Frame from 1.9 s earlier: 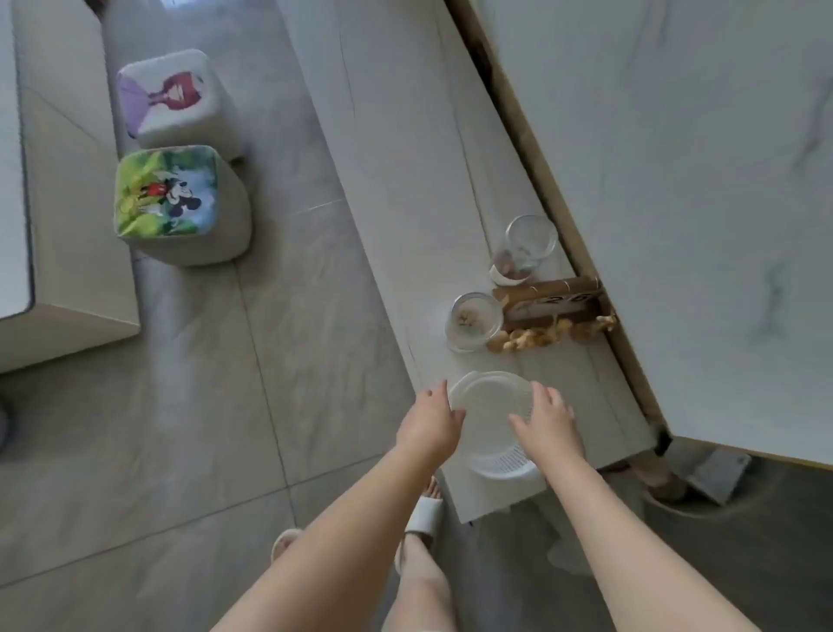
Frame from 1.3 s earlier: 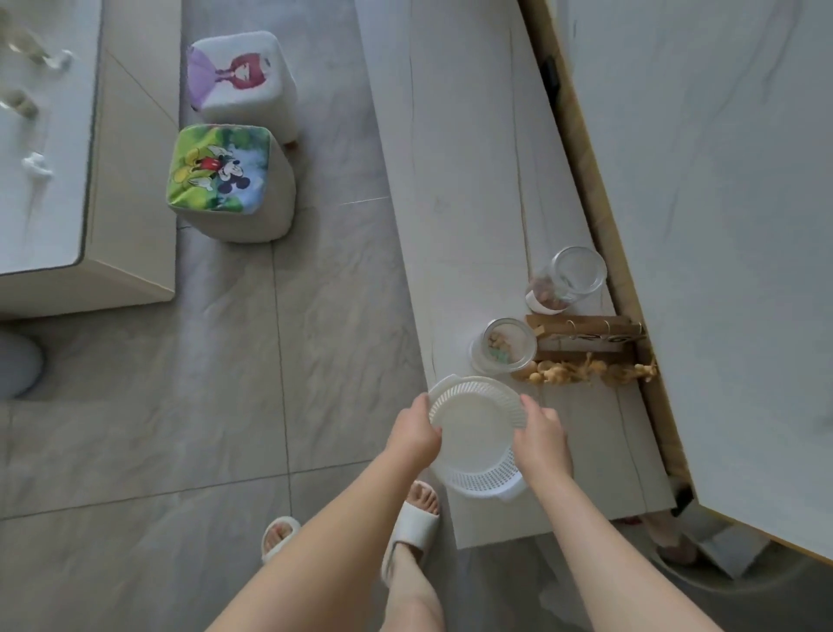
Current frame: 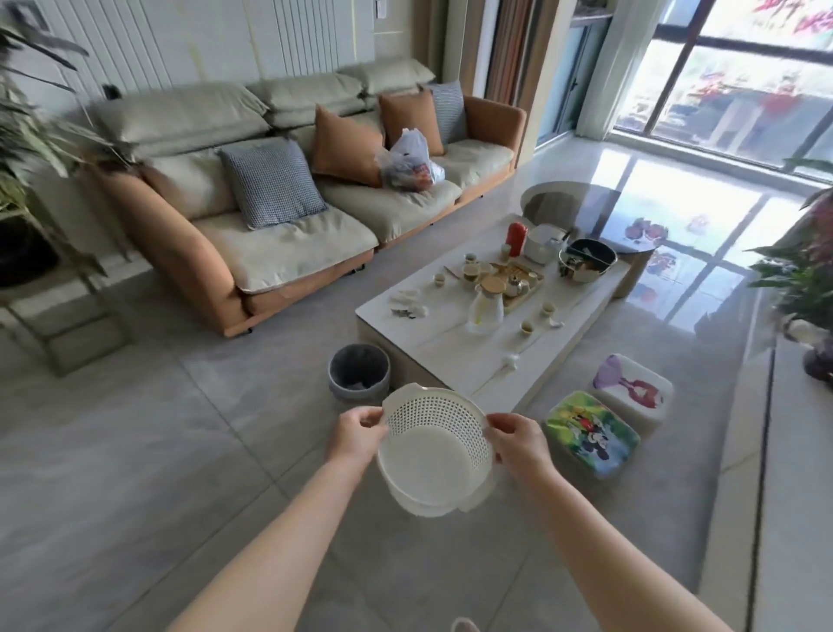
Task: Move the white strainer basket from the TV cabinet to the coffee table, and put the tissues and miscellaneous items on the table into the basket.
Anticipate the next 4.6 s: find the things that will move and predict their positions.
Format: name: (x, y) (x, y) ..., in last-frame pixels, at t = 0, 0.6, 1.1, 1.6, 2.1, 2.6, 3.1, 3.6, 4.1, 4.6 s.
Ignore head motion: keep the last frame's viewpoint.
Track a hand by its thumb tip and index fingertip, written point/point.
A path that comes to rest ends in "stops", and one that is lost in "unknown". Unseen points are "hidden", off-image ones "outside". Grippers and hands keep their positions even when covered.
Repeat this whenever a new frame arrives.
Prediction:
white strainer basket: (436, 450) (390, 361) (317, 315) (313, 277) (325, 251) (327, 226) (348, 234) (371, 249) (388, 255) (390, 259)
left hand: (389, 426)/(384, 413) (349, 355)/(344, 346) (282, 299)/(280, 300) (285, 264)/(285, 264) (299, 237)/(301, 242) (310, 211)/(309, 211) (339, 223)/(336, 222) (368, 238)/(372, 240) (388, 243)/(394, 247) (388, 248)/(396, 250)
right hand: (484, 427)/(481, 419) (416, 334)/(414, 330) (348, 292)/(349, 290) (341, 270)/(347, 270) (352, 247)/(356, 249) (348, 228)/(355, 230) (367, 236)/(371, 238) (388, 252)/(392, 255) (400, 262)/(405, 266) (397, 290)/(400, 297)

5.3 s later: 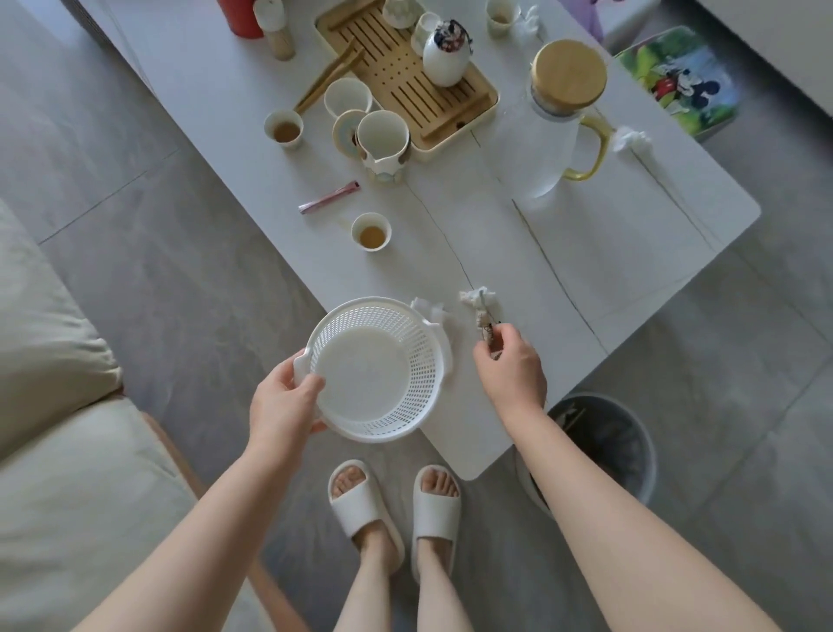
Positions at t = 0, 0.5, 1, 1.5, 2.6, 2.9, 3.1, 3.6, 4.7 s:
white strainer basket: (372, 369) (377, 349) (361, 345) (357, 381) (320, 427) (352, 445) (364, 443) (378, 445) (352, 452)
small patterned wrapper: (487, 328) (357, 400) (357, 400) (357, 400) (357, 400) (357, 400) (357, 400) (357, 400) hidden
crumpled white tissue: (478, 300) (478, 300) (473, 302) (355, 416) stops
folded white tissue: (429, 311) (429, 311) (429, 311) (429, 311) (486, 363) (504, 369) (512, 363) (531, 314) (444, 351)
small dark scraps: (492, 336) (492, 336) (492, 336) (492, 336) (492, 336) (492, 336) (492, 336) (492, 336) (436, 372)
left hand: (317, 377)/(314, 346) (318, 354)/(321, 325) (303, 351)/(307, 322) (300, 390)/(303, 357) (265, 434)/(267, 414) (295, 451)/(299, 431) (310, 460)/(312, 437) (331, 477)/(330, 460) (318, 480)/(312, 453)
right hand: (484, 340)/(487, 336) (487, 313)/(486, 296) (471, 300)/(471, 298) (424, 344)/(424, 341) (482, 372)/(483, 357) (511, 378)/(512, 368) (525, 371)/(522, 359) (547, 323)/(540, 310) (451, 370)/(440, 346)

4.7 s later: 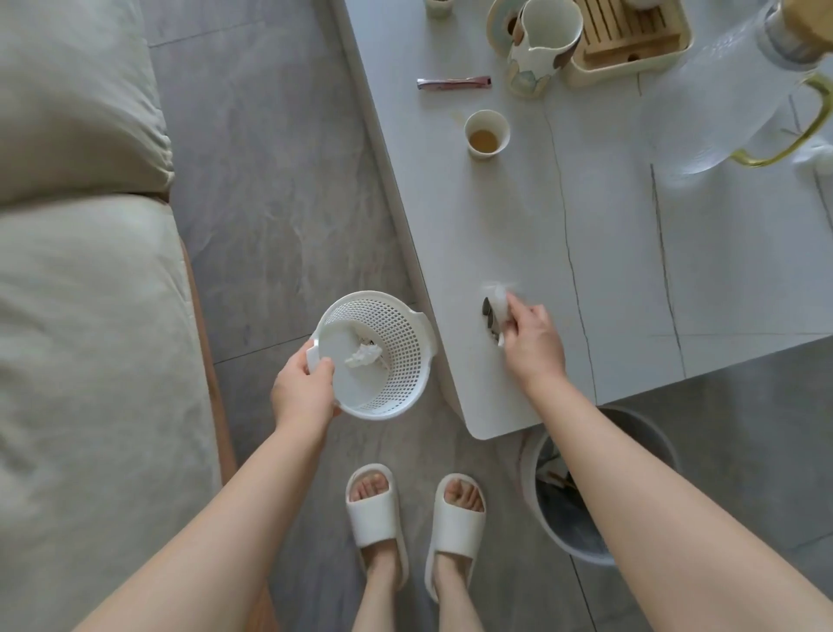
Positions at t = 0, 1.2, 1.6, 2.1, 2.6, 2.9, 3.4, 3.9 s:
white strainer basket: (371, 354) (330, 290) (317, 161) (327, 139) (317, 126) (286, 91) (351, 95) outside
folded white tissue: (497, 308) (380, 249) (330, 159) (468, 294) stops
small dark scraps: (489, 317) (383, 297) stops
pink stick sachet: (454, 83) (454, 83) (454, 83) (433, 86) (375, 56) (307, 80) (441, 286) (441, 286)
left hand: (326, 365)/(329, 337) (276, 304)/(289, 271) (260, 175)/(269, 147) (271, 146)/(273, 123) (261, 137)/(265, 114) (219, 108)/(228, 75) (122, 93)/(155, 40) unknown
right hand: (509, 319)/(506, 290) (392, 266)/(378, 255) (343, 145)/(352, 135) (450, 76)/(443, 68) (375, 38)/(387, 51) (299, 54)/(304, 57) (686, 30)/(638, 52) unknown

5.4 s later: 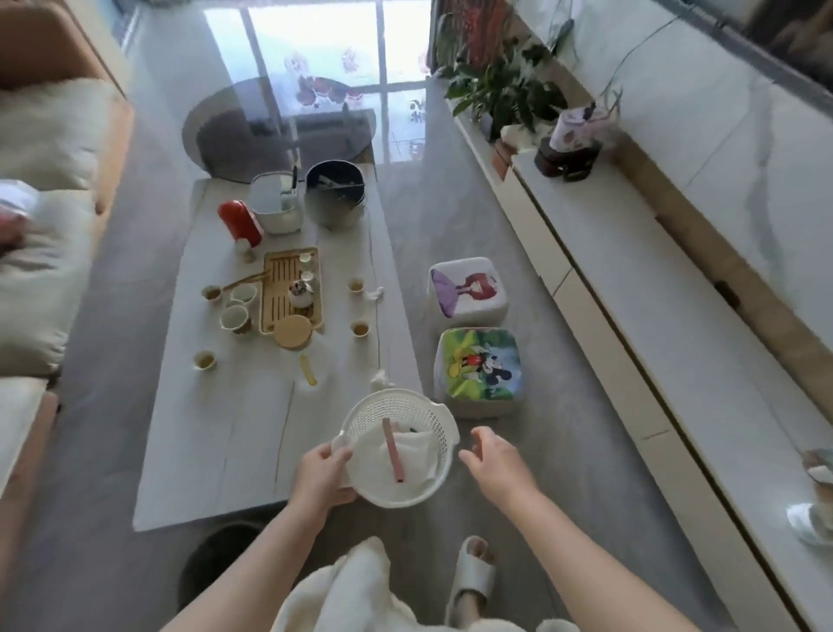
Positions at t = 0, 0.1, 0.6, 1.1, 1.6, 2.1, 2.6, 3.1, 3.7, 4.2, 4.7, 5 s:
white strainer basket: (397, 447) (410, 436) (382, 394) (379, 382) (404, 409) (413, 426) (403, 404) (387, 394) (384, 344) (388, 344) (390, 343) (393, 329)
crumpled white tissue: (381, 379) (381, 379) (381, 379) (381, 379) (381, 379) (380, 382) (374, 359) (373, 363) (406, 368) stops
twisted white tissue: (375, 295) (375, 295) (375, 295) (375, 295) (375, 295) (375, 295) (375, 295) (375, 295) (375, 295) (375, 295) (382, 310) (394, 332)
left hand: (353, 445)/(353, 442) (366, 439)/(365, 438) (343, 416)/(348, 417) (366, 411)/(362, 411) (412, 439)/(401, 438) (420, 456)/(411, 451) (408, 433)/(402, 428) (390, 423)/(384, 415) (381, 368)/(374, 363) (383, 369)/(378, 364) (387, 368)/(384, 364) (389, 355)/(387, 352)
right hand: (462, 447)/(472, 428) (461, 423)/(465, 412) (413, 356)/(414, 362) (387, 343)/(390, 348) (390, 364)/(385, 364) (387, 381)/(385, 383) (380, 358)/(388, 358) (381, 358)/(382, 358) (384, 338)/(379, 339) (388, 298)/(367, 297) (381, 308)/(382, 306) (391, 309)/(383, 306)

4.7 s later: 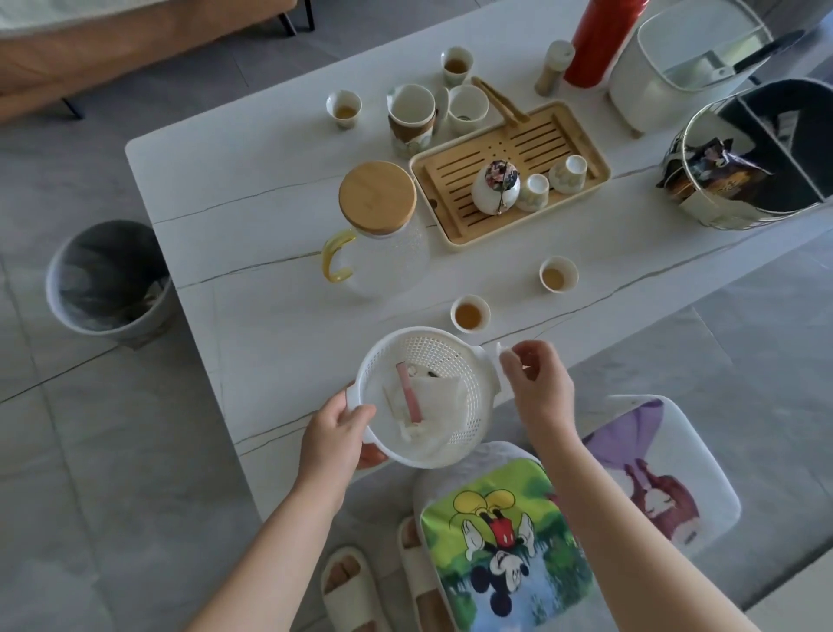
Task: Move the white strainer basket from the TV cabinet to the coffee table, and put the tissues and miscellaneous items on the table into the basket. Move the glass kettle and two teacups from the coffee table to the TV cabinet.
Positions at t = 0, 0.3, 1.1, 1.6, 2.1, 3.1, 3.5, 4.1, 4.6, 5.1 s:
white strainer basket: (424, 397) (431, 402) (345, 480) outside hidden outside outside outside stops
twisted white tissue: (501, 353) (427, 410) hidden hidden hidden hidden hidden hidden hidden hidden
left hand: (370, 406)/(378, 397) (364, 419)/(373, 409) outside unknown
right hand: (505, 351)/(511, 350) (481, 388)/(485, 363) outside unknown

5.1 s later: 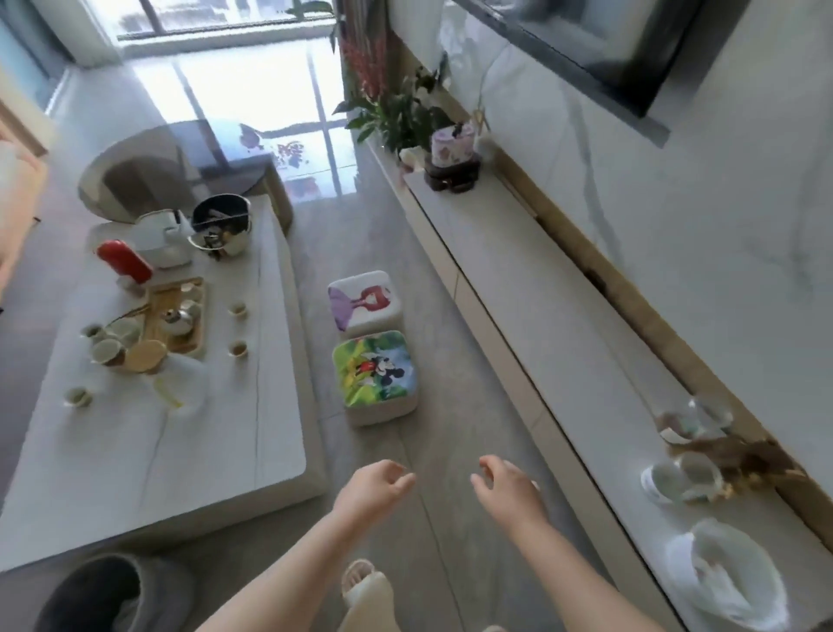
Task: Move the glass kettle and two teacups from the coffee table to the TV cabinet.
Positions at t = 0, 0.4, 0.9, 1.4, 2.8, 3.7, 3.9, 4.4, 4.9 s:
glass kettle with wooden lid: (167, 378) (167, 378) (167, 378) (167, 378) (187, 371) (398, 354) (449, 352) (536, 348) (606, 391)
left hand: (413, 472)/(405, 472) (230, 457)/(231, 461) (151, 428)/(155, 436) (89, 381)/(95, 388) (160, 349)/(167, 342) (384, 336)/(384, 320) (439, 335)/(442, 319) (530, 326)/(537, 315) (604, 367)/(609, 360)
right hand: (473, 469)/(478, 455) (293, 415)/(303, 401) (215, 378)/(222, 369) (159, 359)/(170, 352) (185, 378)/(190, 378) (410, 368)/(410, 366) (462, 368)/(463, 364) (543, 361)/(550, 359) (618, 405)/(620, 404)

